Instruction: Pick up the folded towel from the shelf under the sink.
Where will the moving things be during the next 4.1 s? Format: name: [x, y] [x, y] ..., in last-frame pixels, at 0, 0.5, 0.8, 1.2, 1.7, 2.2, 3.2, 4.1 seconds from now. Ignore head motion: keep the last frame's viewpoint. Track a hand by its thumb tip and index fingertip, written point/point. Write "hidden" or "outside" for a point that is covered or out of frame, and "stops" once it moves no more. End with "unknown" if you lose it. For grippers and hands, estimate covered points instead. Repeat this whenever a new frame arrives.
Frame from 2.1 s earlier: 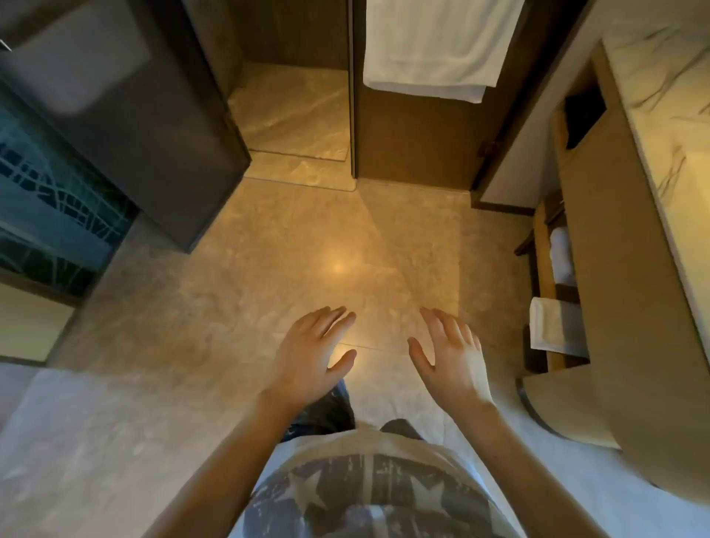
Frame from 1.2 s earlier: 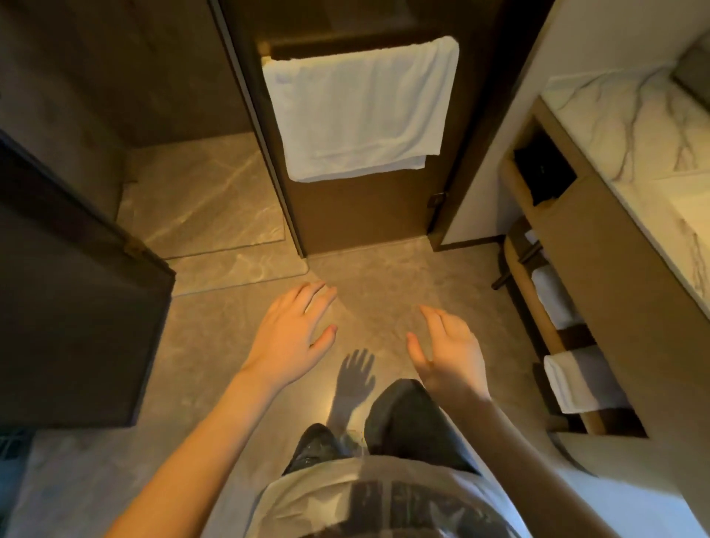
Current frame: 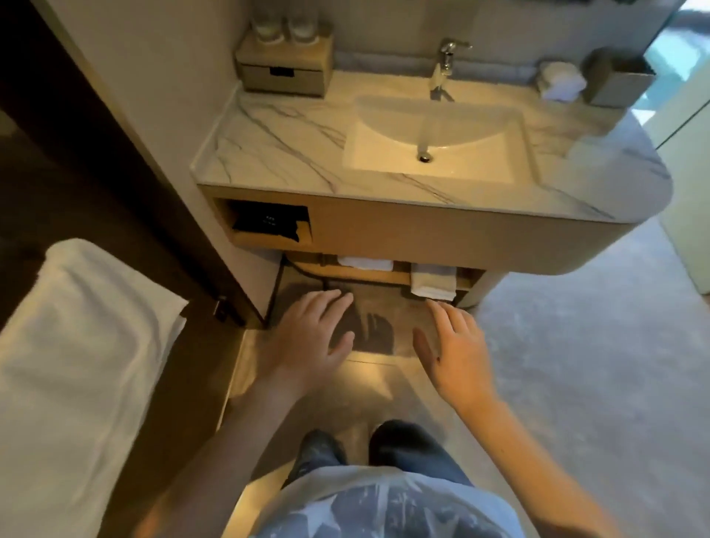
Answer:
white bath mat towel: [433, 281] [433, 281] [433, 281] [433, 281] [433, 281] [433, 281] [433, 276] [433, 298]
left hand: [349, 330]/[347, 295] [436, 359]/[437, 323] [503, 380]/[496, 345] [542, 359]/[528, 324] [476, 309]/[471, 290] [429, 313]/[426, 300] [421, 285]/[418, 276] [422, 312]/[420, 294]
right hand: [416, 331]/[427, 305] [500, 366]/[518, 342] [565, 376]/[573, 351] [575, 350]/[573, 321] [501, 308]/[504, 294] [449, 311]/[453, 301] [445, 286]/[448, 279] [440, 319]/[444, 301]

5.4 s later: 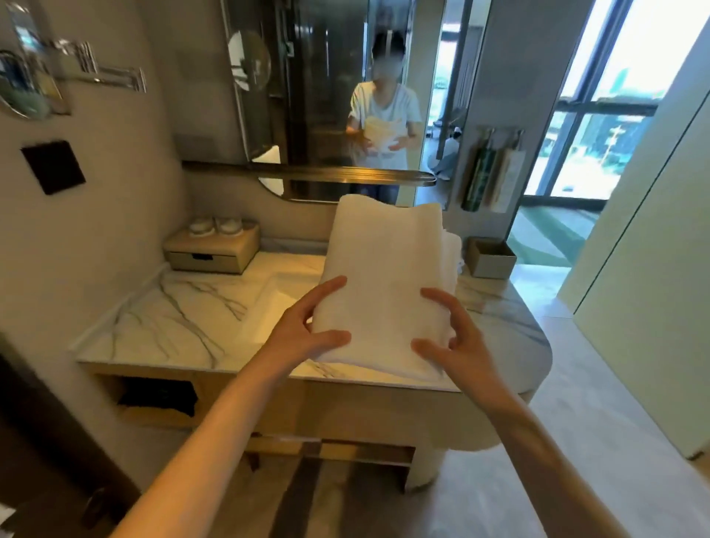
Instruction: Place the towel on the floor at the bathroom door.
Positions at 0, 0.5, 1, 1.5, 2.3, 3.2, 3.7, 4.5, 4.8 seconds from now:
white bath mat towel: [386, 288] [392, 292] [393, 311] outside hidden hidden hidden hidden hidden
left hand: [353, 332]/[346, 280] [367, 322]/[361, 283] [385, 354]/[359, 320] outside unknown
right hand: [413, 337]/[425, 293] [414, 326]/[422, 294] [415, 334]/[405, 301] outside/[404, 525] outside unknown

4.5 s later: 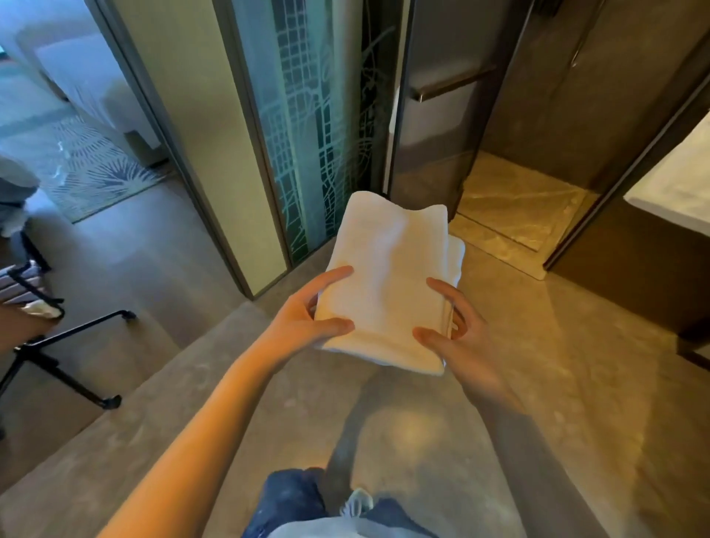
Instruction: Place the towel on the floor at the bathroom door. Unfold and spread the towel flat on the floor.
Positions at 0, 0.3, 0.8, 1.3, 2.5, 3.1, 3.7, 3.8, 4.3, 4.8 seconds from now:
white bath mat towel: [389, 281] [398, 225] [449, 165] [552, 160] [545, 166] [500, 256] [493, 272] stops
left hand: [353, 321]/[353, 271] [365, 254]/[370, 215] [414, 181]/[428, 152] [518, 175]/[530, 150] [527, 173]/[530, 163] [487, 263]/[491, 252] [494, 271]/[498, 261] [494, 275]/[498, 267] stops
right hand: [414, 333]/[428, 284] [417, 271]/[430, 229] [452, 203]/[471, 173] [556, 188]/[578, 161] [551, 182]/[559, 169] [504, 268]/[509, 258] [500, 272]/[507, 266] [495, 274]/[502, 268] [495, 277]/[500, 271] [505, 282]/[510, 281]

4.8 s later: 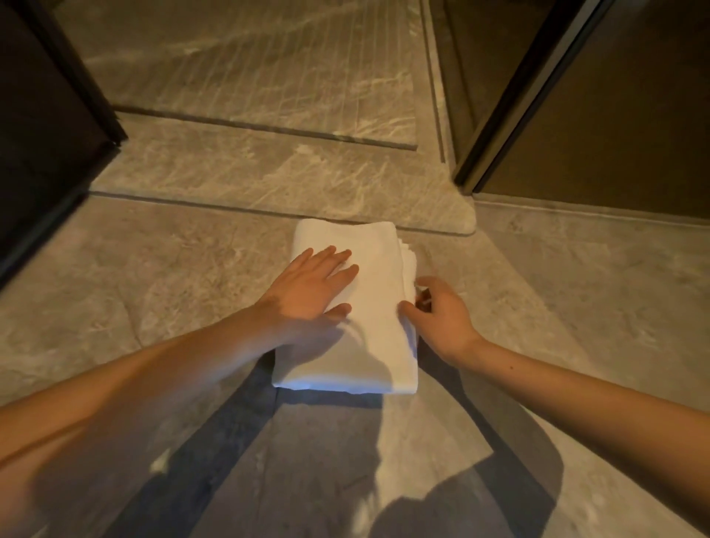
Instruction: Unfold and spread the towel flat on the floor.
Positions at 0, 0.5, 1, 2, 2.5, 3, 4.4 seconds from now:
white bath mat towel: [349, 305] [347, 307] [343, 311] [309, 323] [291, 307] [287, 309] [146, 343]
left hand: [350, 303]/[356, 261] [333, 327]/[340, 279] [351, 277]/[372, 255] [261, 242]/[272, 200] [159, 281]/[177, 242] [245, 302]/[262, 271] [113, 395]/[80, 356]
right hand: [401, 303]/[411, 289] [382, 307]/[407, 287] [381, 357]/[364, 319] [293, 314]/[268, 276] [190, 331]/[179, 314] [274, 324]/[277, 280] [171, 326]/[139, 290]

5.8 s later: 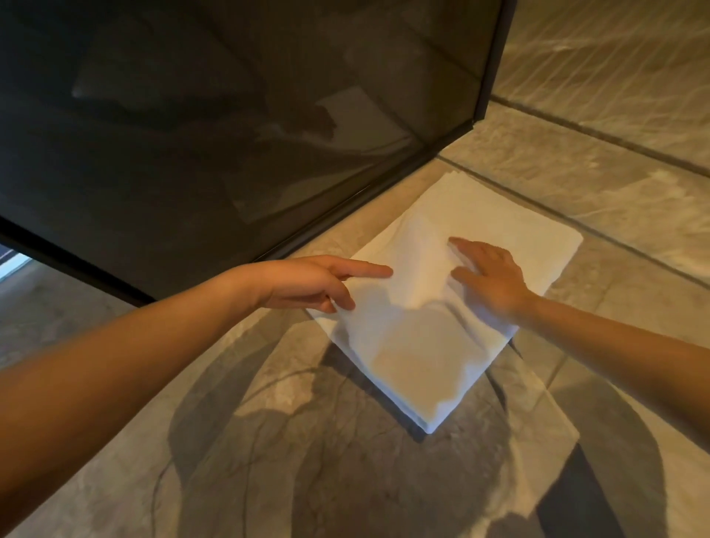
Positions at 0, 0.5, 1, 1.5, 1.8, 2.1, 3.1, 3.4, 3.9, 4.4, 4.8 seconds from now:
white bath mat towel: [442, 291] [446, 305] [455, 313] [508, 317] [503, 321] [501, 322] [511, 388] [510, 396] [474, 353] [455, 363] [444, 347]
left hand: [351, 305]/[392, 280] [377, 337]/[426, 314] [415, 307]/[467, 292] [559, 389]/[609, 398] [598, 423]/[628, 437] [633, 420]/[699, 409] [515, 357]/[509, 313] [465, 332]/[485, 306] [392, 330]/[390, 287] [341, 372]/[347, 325] [313, 353]/[318, 306]
right hand: [454, 265]/[450, 238] [459, 240]/[462, 202] [561, 269]/[546, 201] outside outside outside [623, 329]/[625, 286] [548, 331]/[573, 300] [447, 296]/[446, 249] [427, 313]/[429, 271] [413, 311]/[416, 270]

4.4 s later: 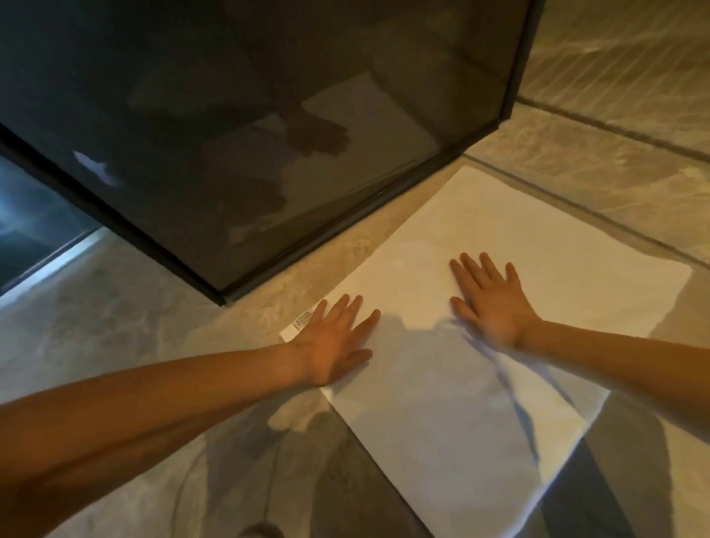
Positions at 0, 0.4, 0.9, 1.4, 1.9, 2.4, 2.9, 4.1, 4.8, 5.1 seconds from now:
white bath mat towel: [479, 346] [469, 331] [458, 329] [458, 328] [455, 331] [440, 338] [432, 325] [523, 373] [617, 398] [607, 432]
left hand: [370, 351]/[376, 309] [344, 333]/[349, 292] [312, 318]/[320, 284] [314, 314]/[318, 286] [307, 296]/[333, 292] [355, 314]/[392, 296] [344, 300]/[379, 270] [654, 484]/outside outside outside
right hand: [453, 300]/[455, 261] [439, 298]/[442, 260] [438, 298]/[440, 260] [439, 299]/[441, 261] [438, 297]/[442, 258] [394, 234]/[405, 237] [467, 243]/[447, 221] outside outside outside

